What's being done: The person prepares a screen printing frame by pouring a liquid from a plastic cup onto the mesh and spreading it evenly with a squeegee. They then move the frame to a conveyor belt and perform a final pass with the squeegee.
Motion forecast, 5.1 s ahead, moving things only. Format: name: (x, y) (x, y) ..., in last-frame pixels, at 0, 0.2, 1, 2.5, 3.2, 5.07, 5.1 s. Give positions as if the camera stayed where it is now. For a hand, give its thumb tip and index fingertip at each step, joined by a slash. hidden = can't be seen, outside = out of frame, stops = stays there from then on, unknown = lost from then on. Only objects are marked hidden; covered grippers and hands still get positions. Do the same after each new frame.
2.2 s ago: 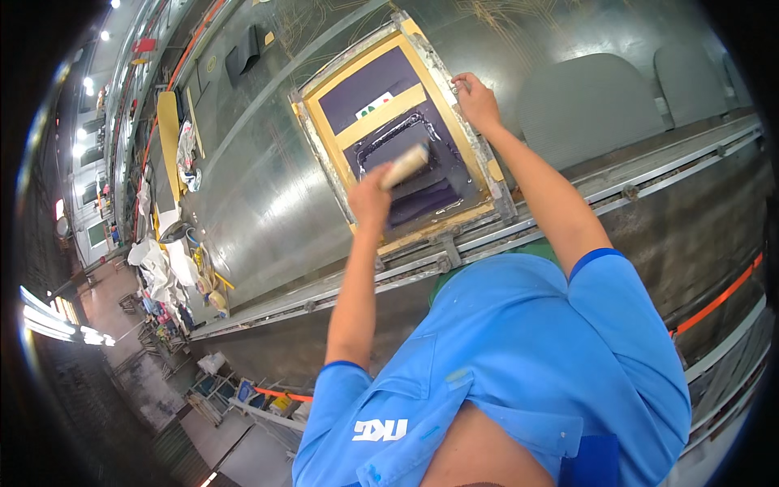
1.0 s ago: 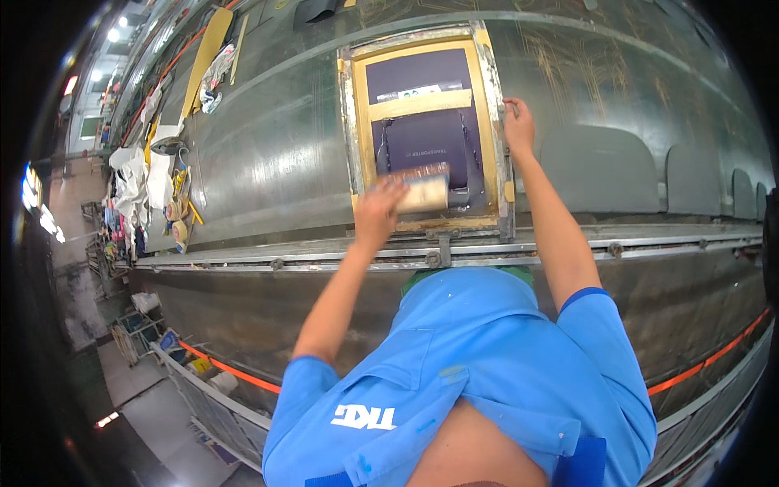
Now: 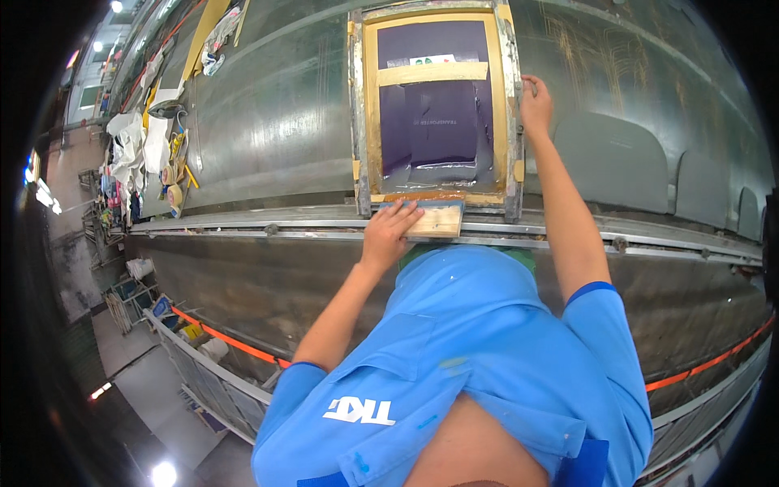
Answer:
purple mesh screen printing frame: (435, 110) (431, 104) (423, 111) (397, 93) (263, 183) (155, 300) (155, 300)
wooden squeegee: (426, 217) (434, 121) (418, 175) (349, 153) (255, 263) (180, 328) (180, 327)
left hand: (399, 229)/(421, 208) (402, 136)/(421, 114) (395, 190)/(411, 171) (329, 156)/(344, 161) (244, 284)/(251, 263) (179, 336)/(187, 332) (178, 336)/(186, 331)
right hand: (526, 82)/(523, 78) (521, 84)/(519, 81) (515, 86)/(511, 82) (511, 80)/(513, 69) (405, 36)/(401, 32) (141, 263)/(146, 262) (139, 266)/(145, 264)

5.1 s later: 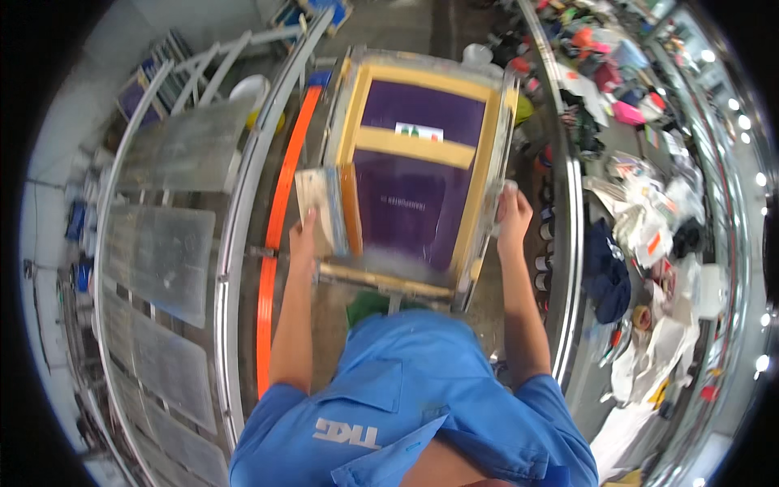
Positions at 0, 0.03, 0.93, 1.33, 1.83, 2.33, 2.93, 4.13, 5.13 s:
purple mesh screen printing frame: (411, 177) (409, 167) (418, 9) outside outside outside outside outside outside
wooden squeegee: (329, 211) (331, 201) (382, 17) (378, 5) outside outside outside outside outside
left hand: (313, 212)/(318, 217) (313, 204)/(319, 210) (367, 28)/(358, 44) (363, 15)/(359, 29) outside outside outside outside outside
right hand: (507, 190)/(499, 205) (501, 174)/(495, 189) (461, 19)/(459, 24) outside/(438, 1) outside outside outside outside outside

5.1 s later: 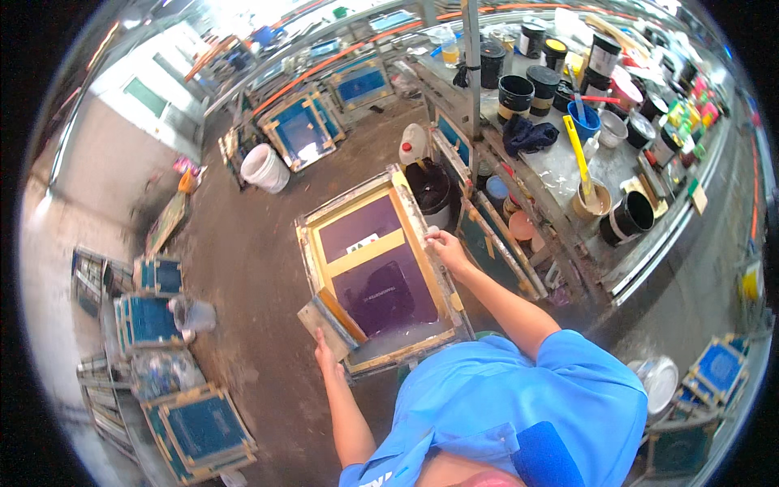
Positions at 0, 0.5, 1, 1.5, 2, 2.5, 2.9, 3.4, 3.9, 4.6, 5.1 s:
purple mesh screen printing frame: (377, 270) (423, 229) (456, 220) (461, 216) stops
wooden squeegee: (331, 324) (357, 228) (392, 215) stops
clear plastic cup: hidden hidden hidden hidden hidden (433, 31) (433, 31) (448, 45) (424, 27) (388, 34) (354, 54)
long metal spatula: hidden hidden hidden hidden hidden (430, 43) (430, 43) (431, 42) (418, 29) (377, 41) (347, 70)
left hand: (317, 329)/(327, 331) (350, 230)/(360, 241) (387, 222)/(393, 237) (403, 231)/(400, 241) (359, 207)/(357, 218) (306, 181)/(305, 184) (399, 71)/(403, 69) (450, 69)/(453, 53) (432, 51)/(433, 37) (396, 64)/(407, 48) (368, 87)/(374, 68)
right hand: (429, 242)/(426, 240) (490, 231)/(490, 235) (522, 232)/(524, 236) (461, 262)/(471, 261) (384, 145)/(396, 139) outside outside (432, 45)/(431, 56) (417, 37)/(426, 38) (369, 63)/(376, 50) (342, 97)/(349, 81)

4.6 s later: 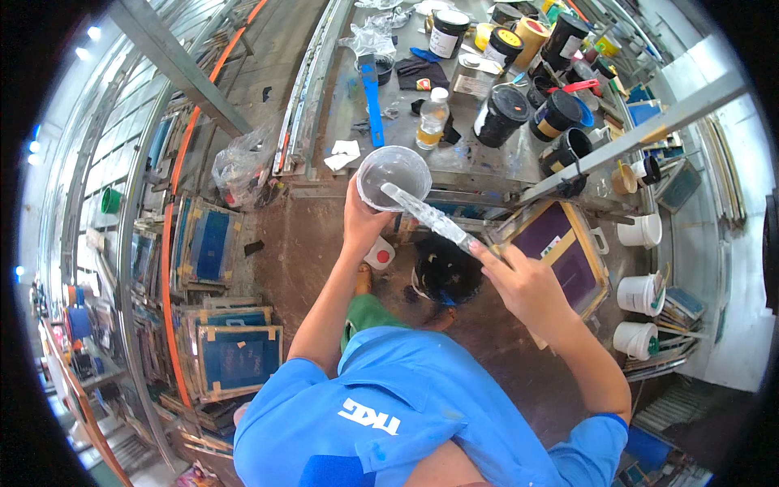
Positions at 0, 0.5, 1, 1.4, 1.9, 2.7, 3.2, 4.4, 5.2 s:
wooden squeegee: (540, 323) (540, 323) (540, 323) (540, 323) (540, 323) (540, 323) (540, 323) (540, 323) (521, 318)
clear plastic cup: (393, 180) (444, 287) (482, 376) (527, 384) (634, 353) (665, 313) (664, 317) (653, 384) (616, 418)
long metal spatula: (438, 223) (525, 327) (512, 395) (555, 408) (654, 374) (688, 267) (675, 194) (667, 200) (667, 200)
left hand: (402, 209)/(370, 167) (435, 285)/(392, 251) (477, 361)/(442, 335) (506, 363)/(484, 340) (612, 355)/(601, 324) (634, 319)/(617, 287) (626, 335)/(602, 328) (618, 392)/(589, 400) (616, 409)/(594, 427)
right hand: (489, 274)/(477, 243) (564, 344)/(556, 328) (548, 398)/(530, 390) (579, 416)/(565, 410) (644, 391)/(638, 386) (674, 264)/(671, 261) (654, 186)/(653, 187) (627, 223)/(625, 219) (506, 328)/(501, 316)

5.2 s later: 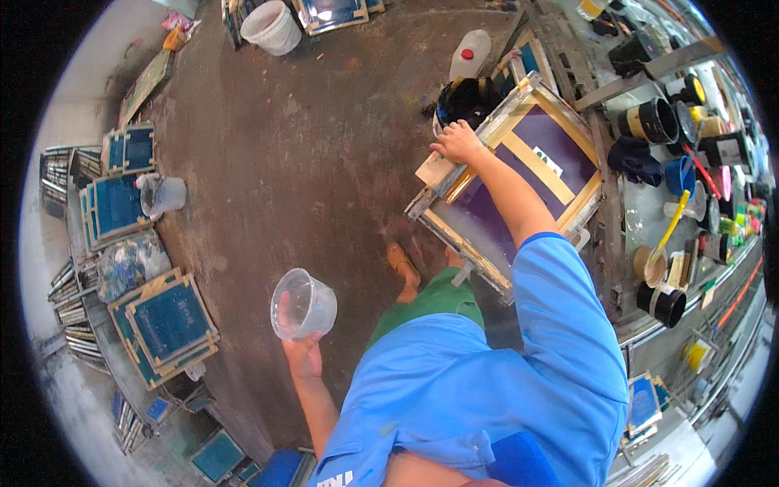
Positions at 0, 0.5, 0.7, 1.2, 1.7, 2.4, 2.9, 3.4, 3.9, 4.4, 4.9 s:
wooden squeegee: (446, 170) (545, 156) (555, 188) (498, 181) (509, 156) (476, 199) (501, 213) (482, 213) (512, 219) (582, 287) (585, 283)
clear plastic cup: (303, 306) (319, 249) (319, 239) (303, 243) (308, 255) (339, 247) (403, 230) (398, 237) (453, 226) (528, 231) (525, 217)
left hand: (321, 334)/(289, 294) (325, 289)/(309, 229) (325, 282)/(311, 218) (313, 281)/(296, 225) (320, 289)/(296, 238) (354, 287)/(327, 227) (406, 256)/(387, 213) (403, 264)/(384, 222) (445, 243)/(449, 203) (520, 265)/(518, 198) (526, 255)/(522, 178)
right hand: (432, 146)/(445, 143) (560, 157)/(579, 150) (564, 191)/(577, 179) (511, 192)/(510, 179) (522, 167)/(518, 154) (488, 203)/(476, 195) (510, 216)/(516, 200) (484, 214)/(483, 202) (530, 223)/(532, 204) (569, 306)/(605, 307) (575, 296)/(599, 287)

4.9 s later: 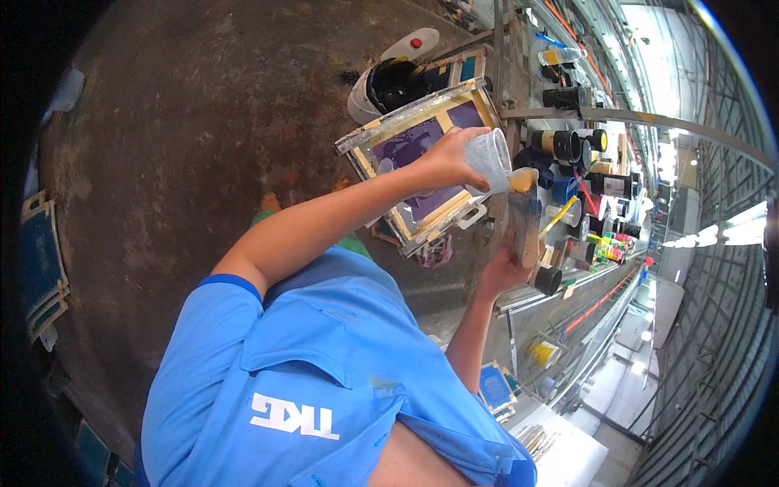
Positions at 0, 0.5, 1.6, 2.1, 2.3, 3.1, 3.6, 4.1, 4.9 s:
wooden squeegee: (523, 219) (526, 211) (511, 201) (514, 218) (517, 221) (513, 229) (522, 221) (505, 237) (538, 219)
clear plastic cup: (487, 161) (494, 153) (440, 136) (507, 150) (519, 167) (518, 174) (487, 141) (500, 136) (490, 171)
left hand: (483, 189)/(490, 134) (492, 184)/(498, 122) (435, 167)/(432, 113) (499, 177)/(505, 120) (508, 190)/(522, 136) (501, 205)/(504, 133) (480, 173)/(477, 112) (486, 161)/(501, 109) (475, 199)/(490, 137)
right hand: (509, 232)/(527, 228) (517, 232)/(530, 220) (522, 215)/(519, 206) (522, 226)/(510, 213) (525, 226)/(515, 218) (530, 216)/(521, 203) (524, 229)/(501, 206) (507, 243)/(482, 226) (540, 233)/(560, 226)

